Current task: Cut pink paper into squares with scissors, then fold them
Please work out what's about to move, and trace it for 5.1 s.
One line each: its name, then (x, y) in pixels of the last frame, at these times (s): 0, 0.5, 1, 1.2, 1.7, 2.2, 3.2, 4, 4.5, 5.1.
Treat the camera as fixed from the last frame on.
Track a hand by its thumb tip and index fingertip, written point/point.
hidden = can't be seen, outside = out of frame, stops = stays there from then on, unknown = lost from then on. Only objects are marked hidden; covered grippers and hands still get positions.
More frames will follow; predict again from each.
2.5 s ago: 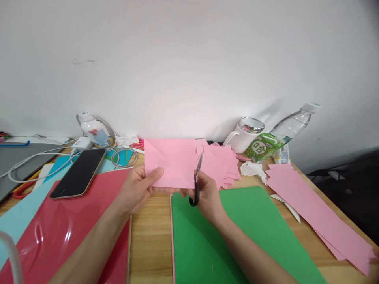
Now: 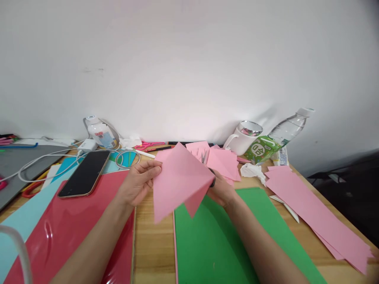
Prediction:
black-handled scissors: (210, 177) (195, 181) (217, 168) (218, 166) (213, 168) (225, 162) (192, 186) stops
creased pink paper strip: (179, 181) (180, 199) (180, 164) (176, 166) (181, 177) (179, 166) hidden (180, 150) stops
left hand: (163, 168)/(160, 164) (167, 173)/(168, 160) (154, 159)/(162, 156) (159, 165)/(162, 159) (164, 171)/(169, 168) (156, 164)/(156, 164) unknown
right hand: (199, 171)/(194, 172) (189, 182)/(185, 185) (200, 167)/(204, 160) (200, 168)/(205, 160) (198, 176)/(202, 166) (208, 168)/(213, 159) (182, 197)/(181, 184) stops

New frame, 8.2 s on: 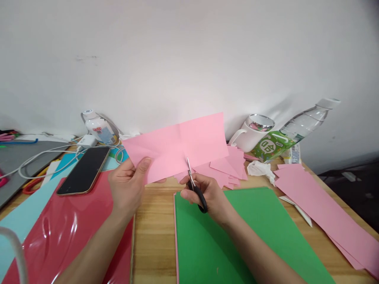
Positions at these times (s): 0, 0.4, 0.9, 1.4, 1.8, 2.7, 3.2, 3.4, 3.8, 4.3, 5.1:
creased pink paper strip: (181, 148) (183, 150) (182, 149) (183, 149) (187, 151) (186, 151) (190, 154) (190, 154) (190, 153) (190, 154) (192, 156)
left hand: (150, 159)/(150, 155) (151, 161)/(152, 156) (151, 161)/(151, 156) (152, 160)/(151, 156) (154, 162)/(154, 156) (153, 161)/(153, 156) (157, 162)/(157, 157) (156, 163)/(157, 157) (157, 163)/(157, 158) (157, 163)/(157, 157) (160, 165)/(160, 158)
right hand: (180, 197)/(183, 187) (180, 197)/(182, 183) (179, 194)/(183, 185) (179, 197)/(184, 185) (179, 197)/(187, 185) (179, 195)/(184, 183) (180, 194)/(188, 188) (180, 194)/(190, 188) stops

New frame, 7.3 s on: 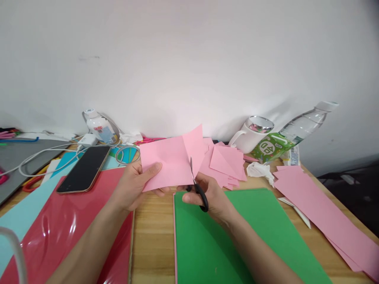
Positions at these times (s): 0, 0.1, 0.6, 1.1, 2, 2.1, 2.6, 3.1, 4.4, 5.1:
black-handled scissors: (195, 184) (194, 183) (193, 180) (205, 174) (222, 164) (215, 167) (197, 179) (223, 163) (189, 189) (190, 190)
creased pink paper strip: (181, 160) (180, 160) (146, 145) (172, 167) (168, 172) (164, 163) (169, 160) (179, 153) (173, 142) (181, 148)
left hand: (165, 165)/(165, 170) (164, 164)/(164, 168) (150, 154)/(153, 150) (144, 168)/(177, 177) (151, 156)/(151, 150) (148, 153)/(148, 147) (145, 153)/(155, 147) (157, 164)/(158, 159) (155, 160)/(155, 161) (161, 164)/(157, 170)
right hand: (182, 202)/(184, 185) (182, 198)/(184, 183) (184, 190)/(184, 179) (190, 181)/(191, 175) (207, 163)/(207, 158) (202, 166)/(202, 161) (185, 186)/(184, 178) (207, 166)/(212, 161) (175, 208)/(178, 189) (176, 204)/(177, 188)

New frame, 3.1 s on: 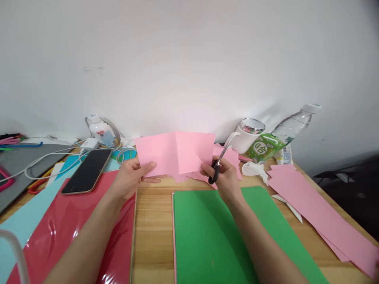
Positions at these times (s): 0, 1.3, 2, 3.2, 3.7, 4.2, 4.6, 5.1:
black-handled scissors: (218, 163) (186, 186) stops
creased pink paper strip: (176, 154) (171, 143) (178, 149) (180, 151) (181, 151) (180, 150) (180, 150) (183, 152)
left hand: (156, 164)/(157, 159) (154, 160)/(154, 162) (159, 164)/(156, 169) (159, 164)/(159, 170) (159, 164)/(159, 170) (158, 165)/(159, 173) (159, 165)/(159, 173) (161, 166)/(162, 170)
right hand: (203, 165)/(208, 161) (173, 204)/(176, 187) (174, 200)/(175, 186) (174, 201)/(175, 185) (174, 198)/(175, 185) (173, 196)/(177, 187) (172, 197)/(177, 189) (174, 198)/(177, 182)

